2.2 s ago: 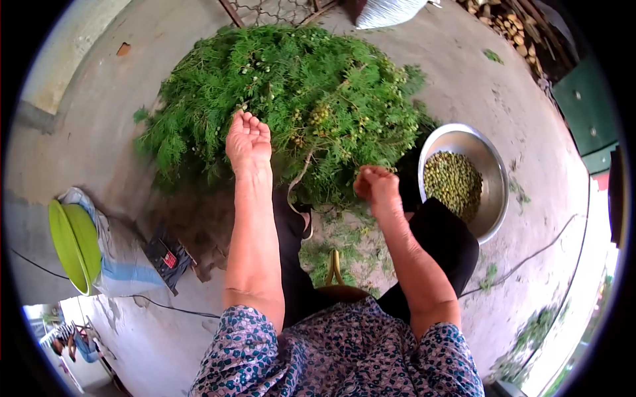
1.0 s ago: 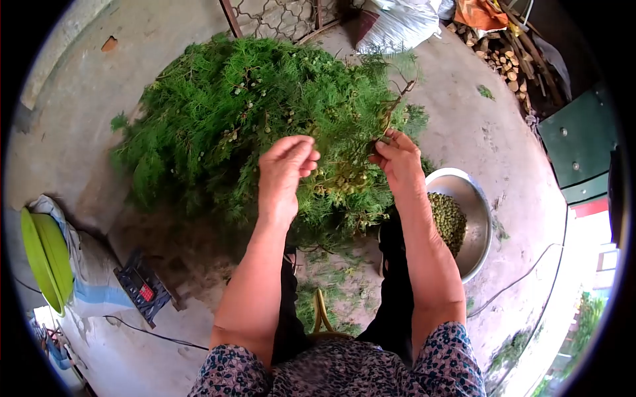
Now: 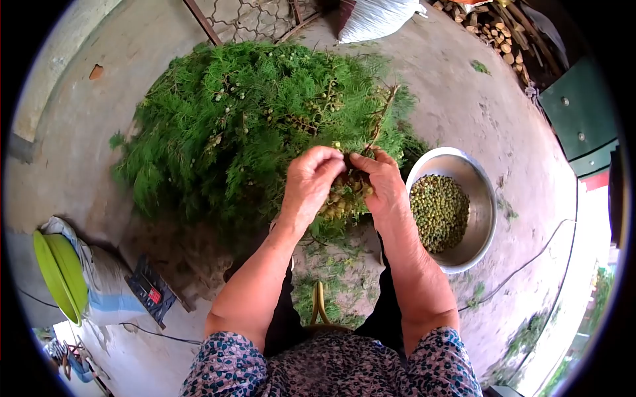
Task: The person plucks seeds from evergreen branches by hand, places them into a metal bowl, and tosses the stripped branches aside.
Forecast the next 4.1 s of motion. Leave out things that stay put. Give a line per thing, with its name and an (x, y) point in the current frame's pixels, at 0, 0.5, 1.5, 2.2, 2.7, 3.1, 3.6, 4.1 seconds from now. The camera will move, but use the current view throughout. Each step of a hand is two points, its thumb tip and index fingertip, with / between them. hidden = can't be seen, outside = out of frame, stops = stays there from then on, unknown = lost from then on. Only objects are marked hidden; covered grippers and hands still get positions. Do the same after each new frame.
evergreen branch with yellow-green seed cones: (356, 157) (369, 151) (361, 147) (365, 150) (362, 147) (331, 138) (322, 135) (314, 133)
left hand: (339, 165)/(342, 159) (349, 155)/(346, 150) (346, 150)/(340, 150) (351, 152)/(348, 157) (333, 145)/(337, 145) (342, 142)/(338, 145) (325, 146)/(321, 150) (316, 146)/(308, 150)
right hand: (357, 149)/(359, 146) (359, 153)/(368, 140) (349, 156)/(358, 146) (355, 151)/(363, 143) (356, 148)/(359, 142) (331, 173)/(329, 163) (383, 138)/(376, 134) (376, 128)/(376, 123)

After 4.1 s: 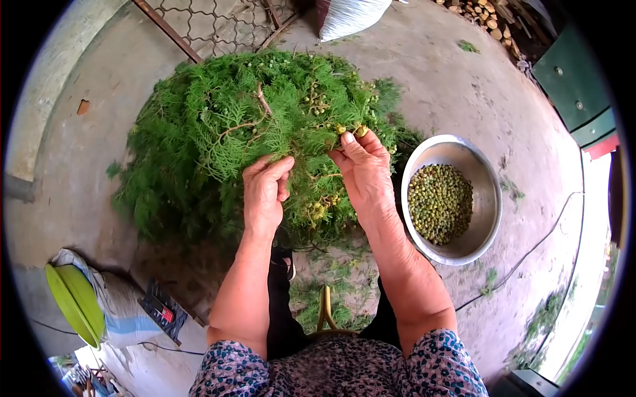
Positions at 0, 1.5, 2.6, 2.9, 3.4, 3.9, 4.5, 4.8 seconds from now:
evergreen branch with yellow-green seed cones: (285, 147) (291, 160) (295, 159) (301, 159) (304, 159) (353, 163) (326, 155) (316, 169)
left hand: (290, 159)/(283, 165) (286, 158)/(287, 150) (274, 155)/(278, 152) (316, 162)/(308, 158) (304, 163)/(304, 168) (327, 137)/(340, 130) (312, 181)/(335, 192) (290, 162)/(342, 175)
right hand: (349, 132)/(349, 127) (316, 160)/(312, 158) (311, 164)/(312, 171) (315, 171)/(314, 169) (313, 173)/(315, 168) (335, 161)/(333, 166) (368, 140)/(361, 144) (330, 170)/(325, 188)

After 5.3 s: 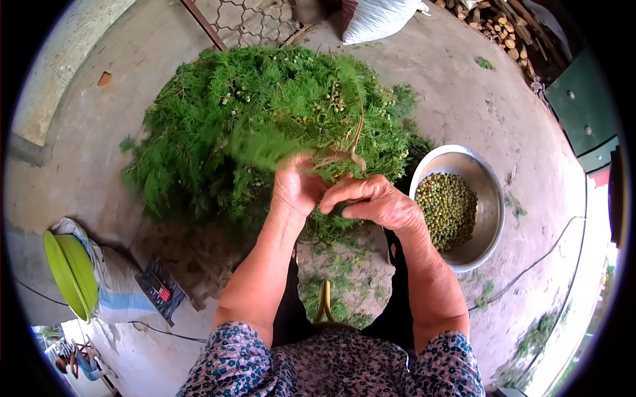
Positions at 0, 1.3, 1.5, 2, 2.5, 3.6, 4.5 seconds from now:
evergreen branch with yellow-green seed cones: (308, 144) (324, 162) (324, 161) (326, 163) (340, 168) (356, 177) (362, 178)
left hand: (312, 145)/(331, 145) (332, 171)/(325, 174) (323, 170)/(328, 166) (331, 170)/(336, 154) (335, 170)/(342, 156) (352, 182)/(351, 168) (352, 181)/(350, 177)
right hand: (345, 215)/(328, 205) (449, 134)/(426, 136) (465, 135)/(441, 129) (437, 152)/(419, 174) (382, 162)/(375, 147) (412, 146)/(415, 142) (445, 142)/(443, 130)

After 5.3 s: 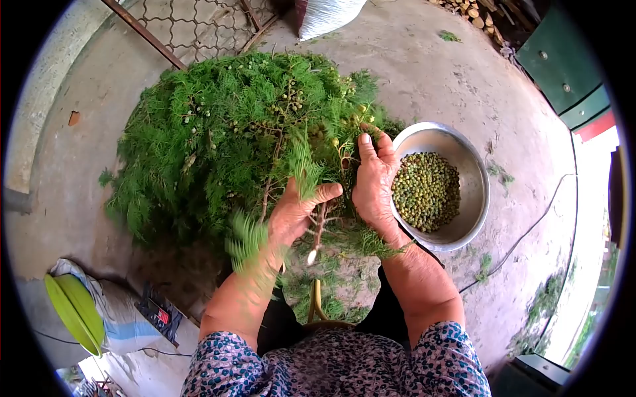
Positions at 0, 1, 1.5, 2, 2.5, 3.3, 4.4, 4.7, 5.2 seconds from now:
evergreen branch with yellow-green seed cones: (318, 184) (315, 183) (308, 178) (310, 167) (323, 177) (296, 189) (293, 199) (299, 201) (304, 201)
left hand: (343, 190)/(327, 158) (315, 188)/(322, 182) (311, 184)/(311, 173) (309, 175)/(306, 167) (318, 193)/(315, 182) (290, 155)/(297, 149) (307, 167)/(309, 169) (307, 173)/(307, 176) (289, 160)/(287, 166)
right hand: (363, 137)/(360, 130) (324, 155)/(320, 149) (391, 122)/(383, 120) (396, 131)/(392, 127) (316, 165)/(328, 157) (311, 195)/(307, 181) (309, 155)/(307, 148) (302, 158)/(305, 163) (446, 151)/(453, 143)

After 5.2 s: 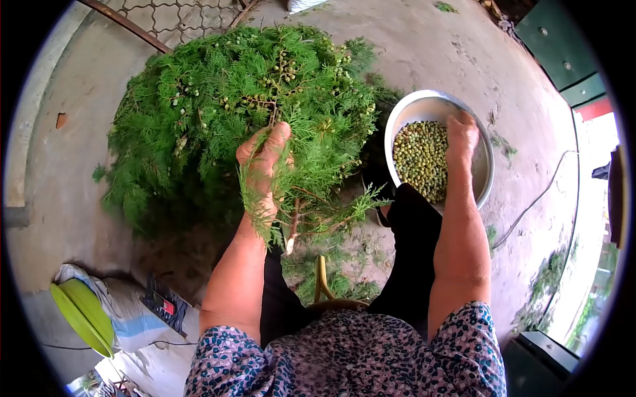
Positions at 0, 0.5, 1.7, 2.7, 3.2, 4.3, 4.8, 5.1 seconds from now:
evergreen branch with yellow-green seed cones: (303, 174) (296, 187) (312, 204) (328, 187) (320, 185) (323, 187) (323, 191) (325, 192)
left hand: (284, 129)/(282, 135) (276, 149)/(279, 141) (292, 138)/(300, 129) (295, 141)/(295, 134) (294, 140)/(294, 135) (299, 147)/(294, 151) (295, 147)/(297, 143) (300, 151)/(296, 158)
right hand: (451, 118)/(458, 110) (333, 165)/(325, 158) (310, 153)/(293, 140) (336, 125)/(315, 121) (310, 115)/(310, 117) (331, 117)/(324, 118) (298, 145)/(288, 132) (303, 132)/(304, 135)

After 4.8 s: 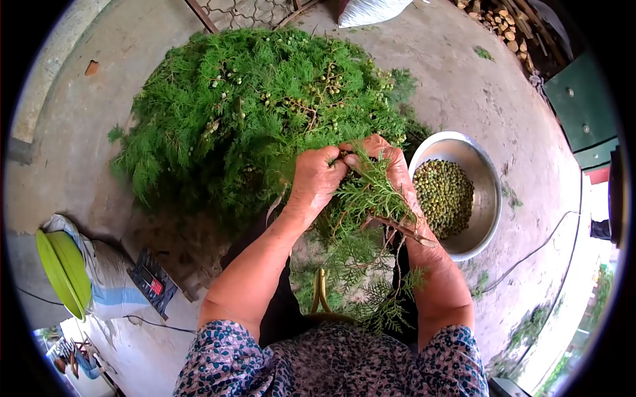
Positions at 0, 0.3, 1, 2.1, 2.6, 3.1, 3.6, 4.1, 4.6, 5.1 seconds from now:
evergreen branch with yellow-green seed cones: (363, 208) (364, 210) (367, 205) (349, 147) (334, 153) (303, 167) (309, 172) (322, 181) (325, 179) (334, 186)
left hand: (343, 162)/(346, 158) (349, 167)/(343, 172) (355, 165)/(352, 167) (276, 126)/(284, 128) (298, 137)/(310, 130) (291, 124)/(297, 121) (318, 139)/(319, 131) (337, 150)/(332, 144) (344, 152)/(338, 155) (349, 153)/(349, 152)
right hand: (353, 161)/(346, 146) (358, 149)/(357, 153) (413, 170)/(412, 151) (355, 181)/(356, 170) (343, 189)/(340, 176) (373, 159)/(384, 135) (345, 148)/(346, 141) (348, 145)/(343, 144) (402, 125)/(390, 124) (391, 132)/(384, 144)

